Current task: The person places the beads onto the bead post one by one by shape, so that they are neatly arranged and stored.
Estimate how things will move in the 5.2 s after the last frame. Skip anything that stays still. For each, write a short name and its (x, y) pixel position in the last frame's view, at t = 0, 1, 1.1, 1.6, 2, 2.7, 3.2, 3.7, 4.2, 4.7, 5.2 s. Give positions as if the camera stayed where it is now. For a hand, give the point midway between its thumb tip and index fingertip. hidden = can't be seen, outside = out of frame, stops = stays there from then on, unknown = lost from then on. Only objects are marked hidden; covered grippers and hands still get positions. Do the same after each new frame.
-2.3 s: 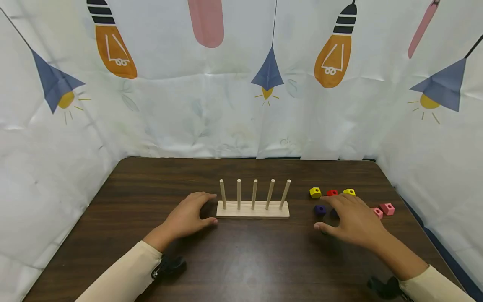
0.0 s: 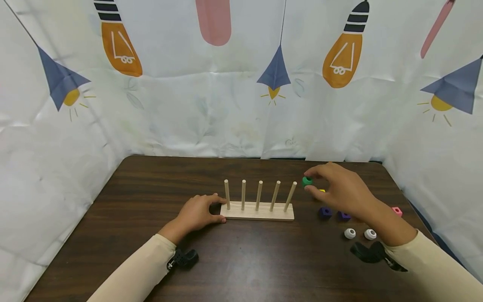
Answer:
green round bead: (306, 181) (285, 176) (283, 176) (269, 177) (259, 177) (241, 177) (231, 177) (226, 178) (225, 180) (227, 186) (228, 197)
right hand: (300, 185) (278, 179) (275, 180) (261, 181) (250, 181) (231, 180) (220, 180) (215, 180) (214, 182) (222, 177) (226, 186)

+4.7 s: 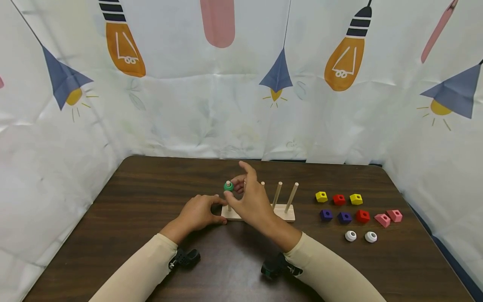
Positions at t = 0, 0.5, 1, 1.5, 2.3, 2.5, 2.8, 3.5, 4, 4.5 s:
green round bead: (229, 187) (229, 198) (230, 207) stops
white round bead: (350, 236) (350, 236) (350, 236) (350, 236) (350, 236) (350, 236) (350, 236) (350, 238) (342, 236) (335, 236)
right hand: (225, 178) (228, 187) (225, 198) (228, 205) (267, 230) (284, 229) (306, 227) (333, 238) (327, 239) (327, 242)

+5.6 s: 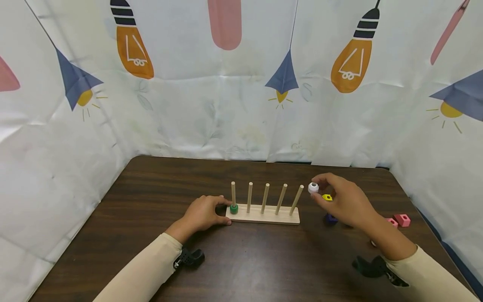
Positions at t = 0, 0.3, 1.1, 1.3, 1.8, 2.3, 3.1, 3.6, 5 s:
white round bead: (313, 188) (307, 179) (281, 177) (276, 177) (263, 177) (252, 178) (236, 179) (232, 182) (234, 204)
right hand: (308, 192) (302, 182) (275, 180) (268, 181) (256, 180) (243, 181) (226, 182) (222, 184) (231, 195)

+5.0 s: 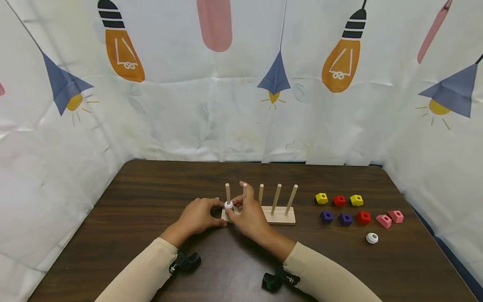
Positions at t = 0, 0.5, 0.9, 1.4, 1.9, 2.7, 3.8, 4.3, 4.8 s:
white round bead: (372, 238) (372, 238) (372, 238) (372, 238) (372, 238) (372, 237) (337, 223) (324, 200) (314, 184)
right hand: (225, 197) (230, 210) (244, 225) (278, 228) (322, 225) (368, 240) (331, 227) (318, 204) (307, 187)

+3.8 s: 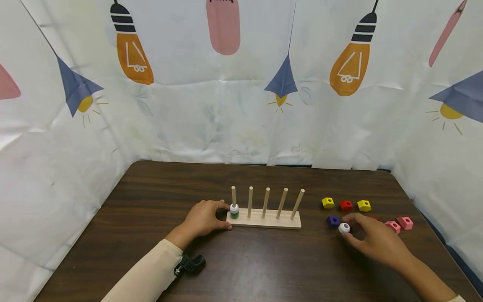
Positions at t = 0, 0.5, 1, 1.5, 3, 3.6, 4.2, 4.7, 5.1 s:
white round bead: (344, 228) (331, 204) (321, 188) (303, 182) (251, 183) (237, 182) (232, 185) (232, 187) (233, 192)
right hand: (338, 232) (325, 208) (314, 191) (296, 184) (242, 186) (228, 186) (223, 188) stops

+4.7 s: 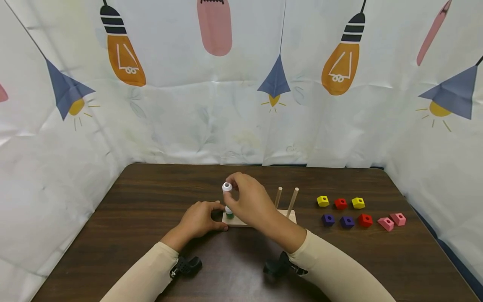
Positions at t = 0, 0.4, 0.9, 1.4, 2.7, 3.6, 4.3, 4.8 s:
white round bead: (227, 188) (228, 192) (229, 202) stops
purple cube bead: (328, 220) (328, 220) (328, 220) (328, 220) (328, 220) (327, 220) (318, 209) (311, 193)
right hand: (217, 190) (219, 192) (229, 192) (228, 202) (288, 229) (325, 226) (316, 215) (309, 198)

